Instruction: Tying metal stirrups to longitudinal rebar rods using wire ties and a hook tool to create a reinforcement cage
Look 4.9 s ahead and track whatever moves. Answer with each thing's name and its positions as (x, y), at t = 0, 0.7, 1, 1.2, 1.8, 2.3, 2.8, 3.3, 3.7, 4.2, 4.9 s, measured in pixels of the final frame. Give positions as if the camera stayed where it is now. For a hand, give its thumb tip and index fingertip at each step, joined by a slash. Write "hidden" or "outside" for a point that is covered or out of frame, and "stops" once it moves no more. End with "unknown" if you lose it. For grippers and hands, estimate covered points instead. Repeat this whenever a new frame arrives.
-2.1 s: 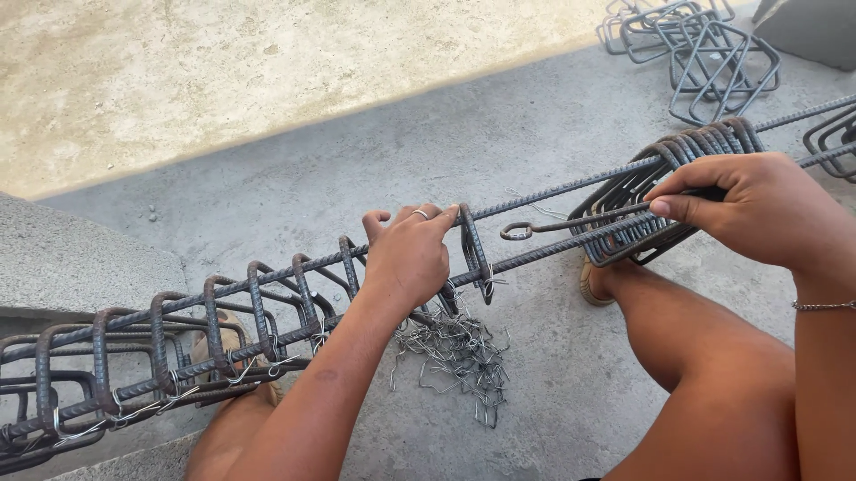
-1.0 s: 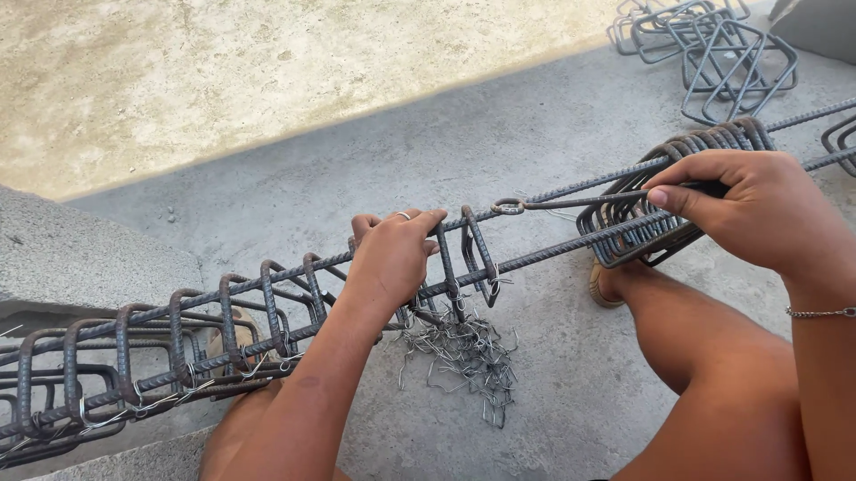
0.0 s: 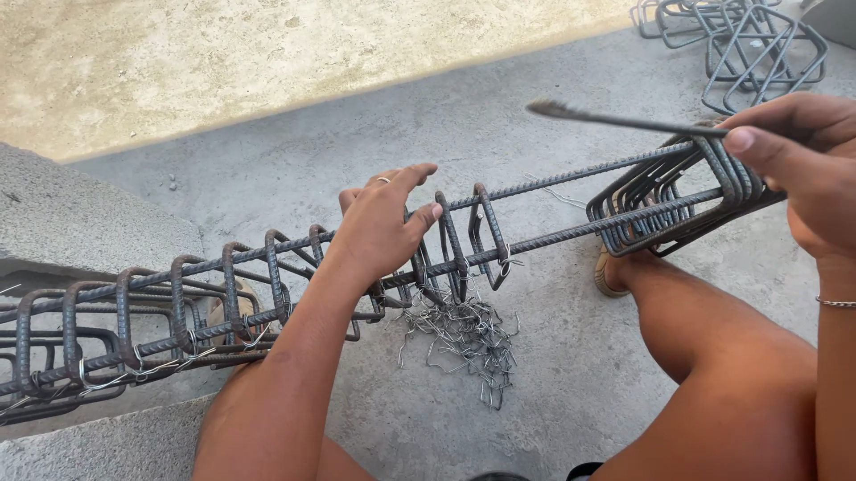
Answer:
metal hook tool with loop handle: (702, 131) outside outside outside (775, 191) (852, 160) (751, 158) (678, 156) (658, 443) outside outside
rectangular rebar stirrup: hidden hidden hidden hidden (662, 192) (674, 187) (600, 207) (594, 201) (595, 211) stops
left hand: (431, 209)/(431, 169) (368, 232)/(372, 215) (360, 257)/(363, 238) (363, 265)/(366, 247) (370, 288)/(373, 262) (365, 295)/(371, 266) (378, 288)/(382, 257) (382, 280)/(388, 250) (449, 310)/(459, 285) outside outside/(560, 480)
right hand: (739, 140)/(733, 123) outside (805, 110)/(813, 94) (791, 106)/(804, 93) (728, 147)/(724, 137) (744, 136)/(752, 132) (653, 171)/(647, 158) (637, 132)/(639, 131) (581, 267)/(575, 264) (571, 432)/(540, 384) outside/(579, 413)

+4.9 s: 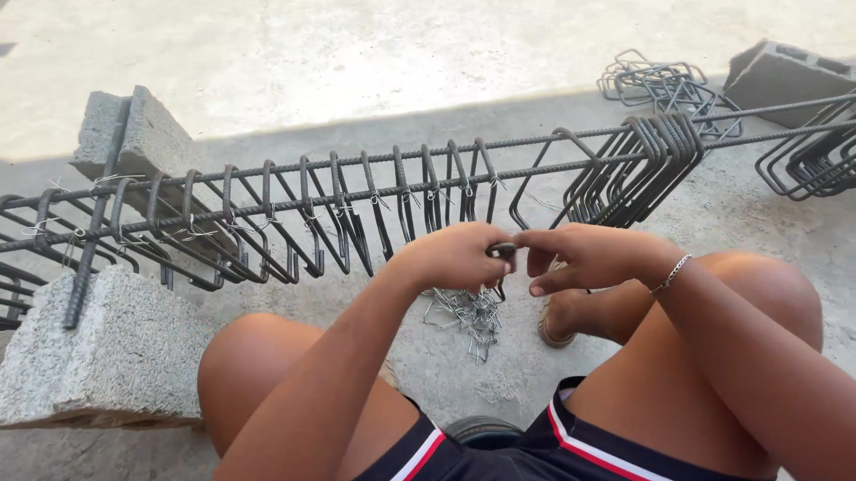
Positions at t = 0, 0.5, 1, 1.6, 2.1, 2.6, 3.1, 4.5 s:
metal hook tool with loop handle: (502, 257) (400, 232) (462, 282) (463, 331) (475, 301) (484, 281) stops
left hand: (500, 267)/(504, 274) (450, 230)/(464, 233) (440, 329)/(441, 331) (450, 339)/(454, 332) (467, 316)/(470, 302) (457, 311)/(459, 307) (431, 295)/(433, 290) (445, 334)/(444, 340)
right hand: (536, 293)/(523, 260) (543, 233)/(546, 244) (541, 237)/(519, 206) (544, 246)/(523, 213) (541, 251)/(516, 215) (548, 252)/(526, 213) (548, 253)/(529, 214) (565, 155)/(562, 137)

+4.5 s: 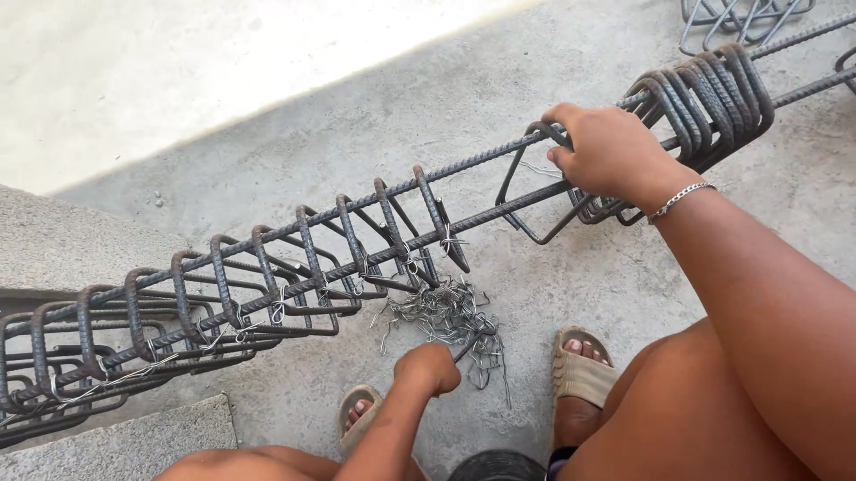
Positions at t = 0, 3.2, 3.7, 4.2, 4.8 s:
metal hook tool with loop handle: (468, 345) hidden hidden (575, 206) (548, 192)
rectangular rebar stirrup: (538, 183) (477, 232) stops
right hand: (557, 155)/(550, 121) (494, 172)/(483, 150) (544, 281)/(524, 251) (558, 235)/(543, 272) (575, 168)/(538, 186)

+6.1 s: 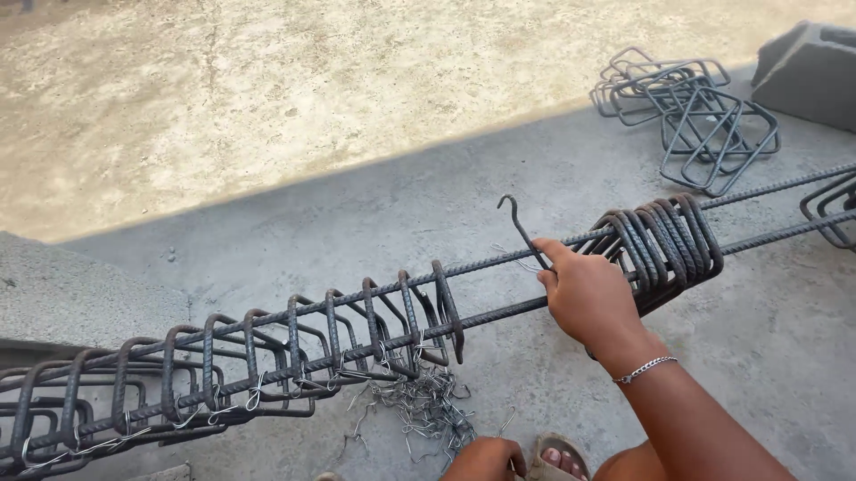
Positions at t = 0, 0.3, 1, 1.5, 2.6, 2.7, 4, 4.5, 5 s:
thin wire tie: hidden hidden (396, 429) (387, 428) (395, 472) (394, 470) (391, 462) (398, 424) (412, 424)
left hand: (505, 478)/(518, 478) outside/(480, 471) (380, 420)/(394, 405) (373, 446)/(388, 411) (437, 459)/(475, 403) (433, 453)/(469, 397) (430, 466)/(412, 435) (408, 418)/(380, 443) (410, 439)/(421, 439)
right hand: (548, 276)/(542, 243) (534, 272)/(533, 246) outside/(380, 422) (387, 459)/(378, 418) (397, 463)/(405, 471) (391, 462)/(398, 471) (385, 459)/(380, 448) (402, 443)/(395, 433) (409, 445)/(399, 421)

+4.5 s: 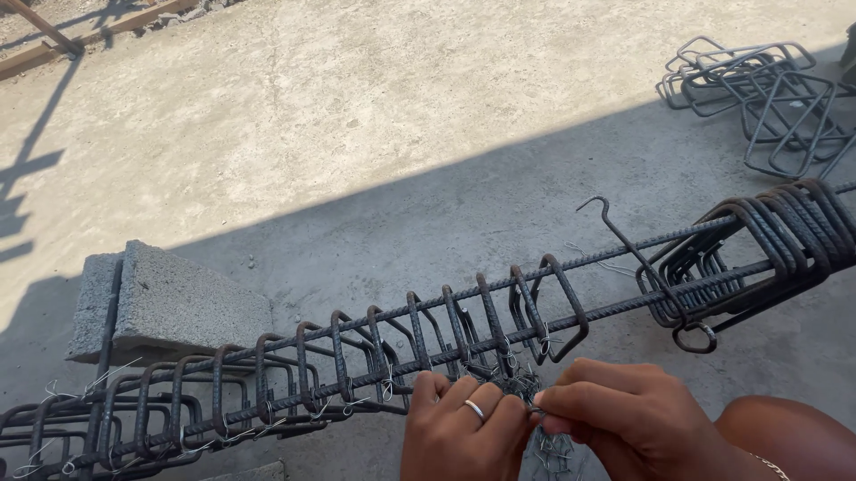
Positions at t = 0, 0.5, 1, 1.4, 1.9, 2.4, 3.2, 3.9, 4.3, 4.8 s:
thin wire tie: (534, 408) (540, 410) (535, 402) (542, 405) (532, 390) (528, 396) (534, 430) (514, 331) (518, 394) (520, 418)
left hand: (534, 404)/(512, 429) (530, 427)/(536, 429) (536, 418)/(541, 417) (536, 420)/(546, 438) (551, 429)/(542, 426) (537, 428)/(539, 436) (521, 430)/(515, 437) (551, 425)/(531, 386) (507, 409)/(506, 407) (500, 419)/(503, 411)
right hand: (548, 424)/(542, 414) (554, 427)/(543, 403) (536, 410)/(526, 375) (551, 420)/(524, 403) (556, 393)/(530, 371) (566, 416)/(527, 391) (593, 458)/(586, 455) (555, 376)/(545, 357) (586, 420)/(568, 404) (566, 452)/(571, 437)

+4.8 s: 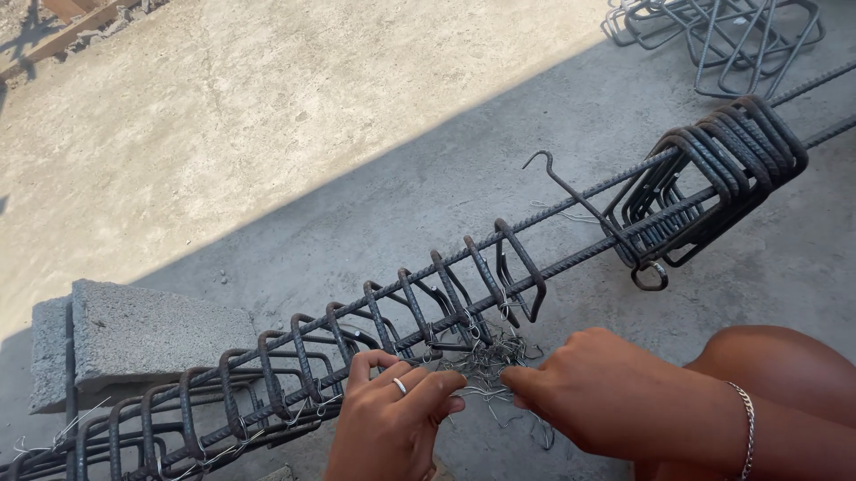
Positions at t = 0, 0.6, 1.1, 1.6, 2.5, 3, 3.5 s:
thin wire tie: (483, 393) (502, 380) (521, 401) (546, 424) (481, 361) (484, 367) (497, 379)
left hand: (460, 397)/(461, 390) (486, 386)/(477, 371) (511, 409)/(502, 406) (537, 449)/(529, 440) (483, 387)/(480, 371) (486, 395)/(490, 380) (501, 407)/(509, 402)
right hand: (533, 417)/(537, 401) (537, 400)/(527, 383) (557, 409)/(587, 398) (590, 410)/(585, 416) (523, 378)/(535, 375) (528, 379)/(543, 382) (535, 387)/(561, 378)

